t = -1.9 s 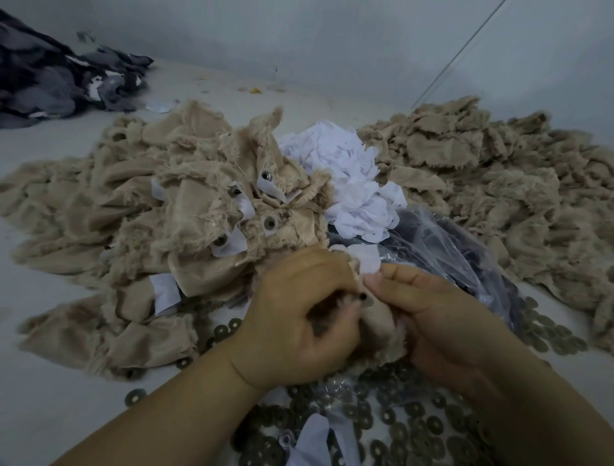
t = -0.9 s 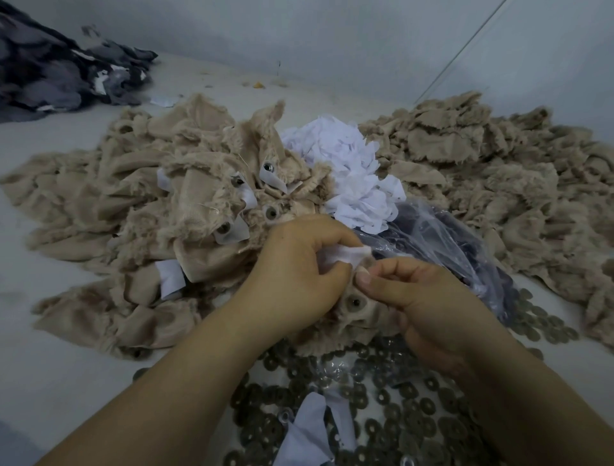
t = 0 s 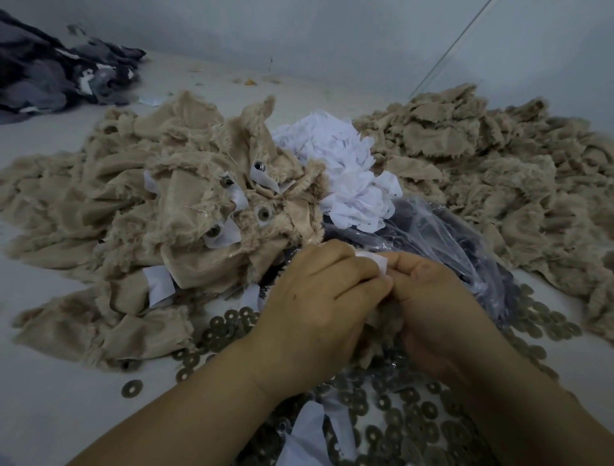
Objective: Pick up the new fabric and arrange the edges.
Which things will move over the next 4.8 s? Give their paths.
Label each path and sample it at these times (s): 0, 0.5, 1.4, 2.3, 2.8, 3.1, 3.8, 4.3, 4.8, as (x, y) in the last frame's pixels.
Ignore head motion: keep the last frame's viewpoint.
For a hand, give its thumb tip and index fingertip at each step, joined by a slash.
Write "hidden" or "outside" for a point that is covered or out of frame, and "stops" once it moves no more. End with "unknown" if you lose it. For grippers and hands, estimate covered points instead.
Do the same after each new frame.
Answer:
tan plush fabric piece with eyelets: (377, 322) (360, 303) (357, 311) (371, 326) (369, 319) (368, 312) (352, 295) (350, 290) (371, 306)
small white fabric patch: (374, 261) (368, 261) (384, 249) (370, 267) (361, 262) (359, 257) (344, 248) (344, 243) (363, 253)
left hand: (371, 278)/(380, 272) (336, 252)/(341, 250) (345, 258)/(343, 273) (363, 272)/(361, 291) (355, 275)/(349, 290) (355, 273)/(338, 280) (335, 254)/(326, 270) (340, 252)/(330, 264) (359, 264)/(347, 268)
right hand: (363, 266)/(348, 262) (376, 247)/(346, 249) (373, 245)/(335, 262) (369, 245)/(340, 278) (361, 269)/(336, 275) (366, 260)/(342, 261) (377, 306)/(356, 295) (374, 274)/(372, 276) (373, 280)/(342, 275)

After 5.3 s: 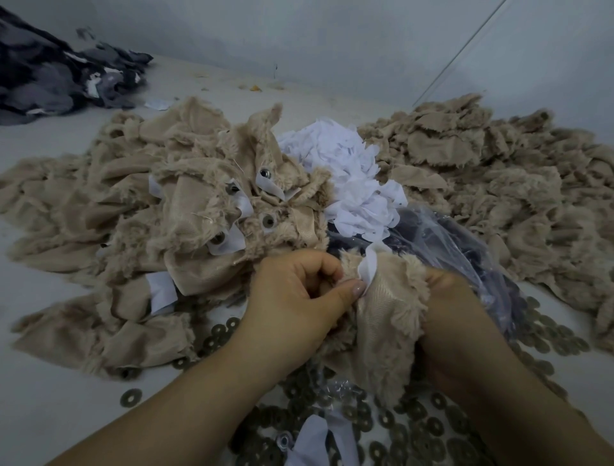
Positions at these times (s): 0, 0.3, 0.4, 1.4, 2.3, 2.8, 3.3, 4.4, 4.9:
tan plush fabric piece with eyelets: (382, 322) (373, 317) (369, 320) (371, 327) (369, 331) stops
left hand: (362, 282)/(349, 287) (355, 279)/(345, 287) (362, 281)/(349, 289) (356, 280)/(355, 285) (357, 282)/(352, 297) (364, 286)/(356, 288) (370, 294)/(363, 296) (354, 281)/(358, 283) (363, 287)/(363, 283)
right hand: (361, 281)/(371, 300) (385, 262)/(377, 288) (372, 248)/(358, 287) (368, 264)/(340, 278) (372, 259)/(345, 282) (373, 266)/(342, 283) (369, 270)/(356, 296) (363, 274)/(356, 287) (371, 270)/(348, 274)

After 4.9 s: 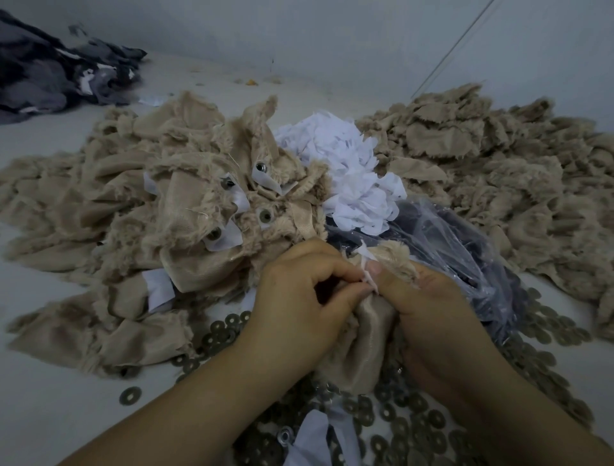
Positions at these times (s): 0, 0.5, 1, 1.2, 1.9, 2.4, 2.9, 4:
small white fabric patch: (366, 264) (362, 266) (359, 255) (358, 252) (347, 244) (355, 251) (359, 251) (354, 258)
left hand: (362, 281)/(362, 277) (352, 281)/(361, 266) (346, 265)/(353, 263) (340, 256)/(347, 255) (329, 257)/(335, 261) (332, 269)/(340, 266) (346, 268)/(350, 260) (346, 275)/(356, 278)
right hand: (370, 263)/(347, 268) (360, 270)/(343, 271) (367, 260)/(339, 271) (360, 267)/(338, 269) (359, 274)/(332, 271) (366, 265)/(334, 262) (366, 269)/(350, 284) (361, 267)/(362, 290)

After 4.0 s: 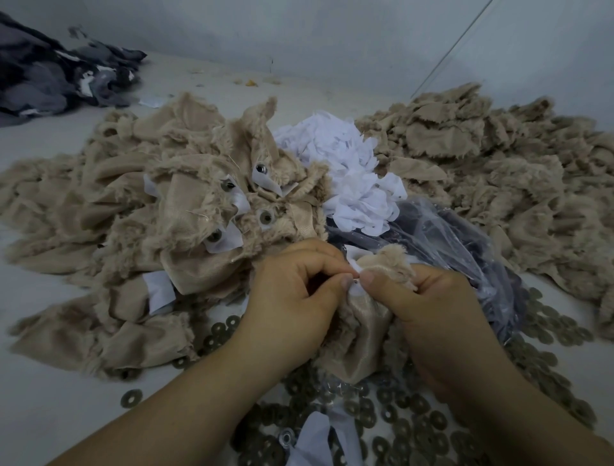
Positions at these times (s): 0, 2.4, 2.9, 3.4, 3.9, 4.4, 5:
tan plush fabric piece with eyelets: (363, 319) (361, 311) (363, 329) (361, 332) (354, 329) (361, 299) (345, 295)
small white fabric patch: (354, 259) (343, 247) (355, 265) (354, 264) (353, 264) (350, 253) (358, 261)
left hand: (346, 276)/(357, 279) (328, 258)/(343, 255) (353, 284)/(350, 279) (354, 274)/(346, 254) (348, 274)/(341, 277) (339, 259)/(333, 254) (333, 254)/(351, 232)
right hand: (362, 268)/(363, 291) (382, 346)/(389, 359) (371, 268)/(364, 255) (358, 274)/(350, 253) (355, 279)/(351, 263) (386, 245)/(362, 231) (361, 282)/(364, 236)

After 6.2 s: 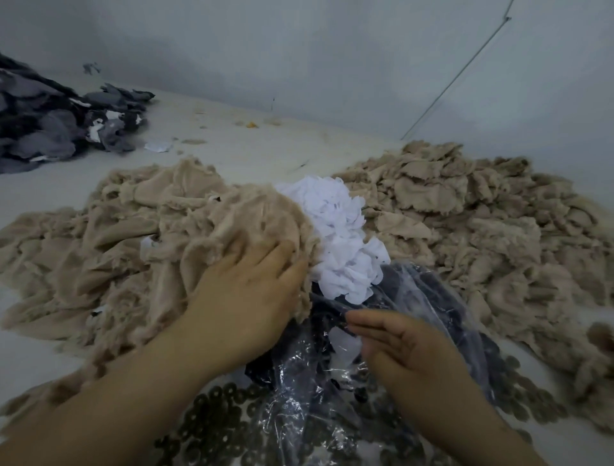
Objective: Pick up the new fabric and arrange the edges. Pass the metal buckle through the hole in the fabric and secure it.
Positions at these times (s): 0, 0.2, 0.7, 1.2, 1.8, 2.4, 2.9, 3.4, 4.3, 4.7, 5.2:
tan plush fabric piece with eyelets: (257, 229) (238, 231) (251, 243) stops
plain tan plush fabric piece: hidden hidden hidden (488, 296) (387, 296) (359, 360) (372, 352) (343, 351) (346, 372) (346, 382) (337, 372)
left hand: (282, 291)/(282, 269) (259, 285)/(257, 273) (318, 295)/(314, 299) (398, 330)/(393, 333) (384, 321)/(387, 289) (372, 344)/(365, 319) (361, 315)/(338, 324) (322, 296)/(314, 330) (338, 320)/(338, 335) (332, 313)/(325, 346) (328, 307)/(320, 339)
right hand: (362, 348)/(345, 316) (368, 331)/(351, 307) (451, 307)/(441, 290) (472, 308)/(475, 311) (386, 301)/(395, 265) (373, 309)/(382, 341) (376, 300)/(365, 320) (379, 309)/(353, 305) (343, 335)/(327, 328) (340, 334)/(311, 331) (327, 341)/(312, 327)

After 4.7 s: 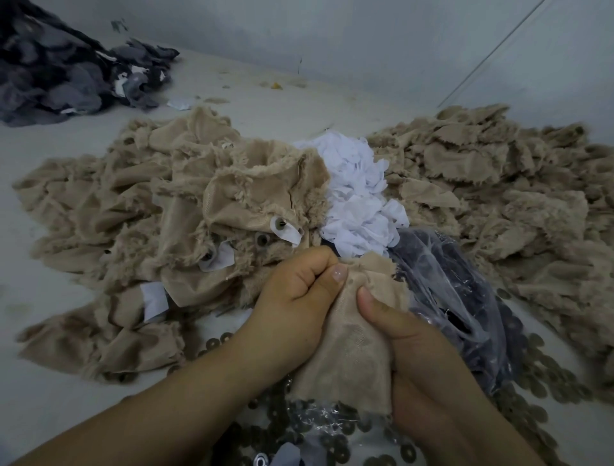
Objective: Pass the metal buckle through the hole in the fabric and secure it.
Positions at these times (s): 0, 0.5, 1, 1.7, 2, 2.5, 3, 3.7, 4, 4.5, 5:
plain tan plush fabric piece: (353, 334) (345, 325) (360, 318) (360, 320) (358, 319) (348, 316) (342, 317) (347, 333) (347, 333) (351, 335) (356, 336)
left hand: (344, 264)/(334, 297) (341, 261)/(330, 291) (335, 268)/(331, 297) (339, 274)/(334, 303) (337, 273)/(338, 300) (344, 277)/(337, 290) (349, 271)/(316, 284) (335, 266)/(319, 296) (338, 268)/(323, 299) (341, 269)/(326, 302) (341, 274)/(327, 304)
right hand: (351, 288)/(321, 285) (337, 292)/(323, 281) (359, 283)/(337, 282) (346, 285)/(322, 278) (352, 284)/(321, 274) (325, 312)/(321, 296) (347, 296)/(324, 294) (354, 289)/(333, 283) (360, 283)/(331, 282) (350, 291)/(324, 280) (356, 294)/(321, 284)

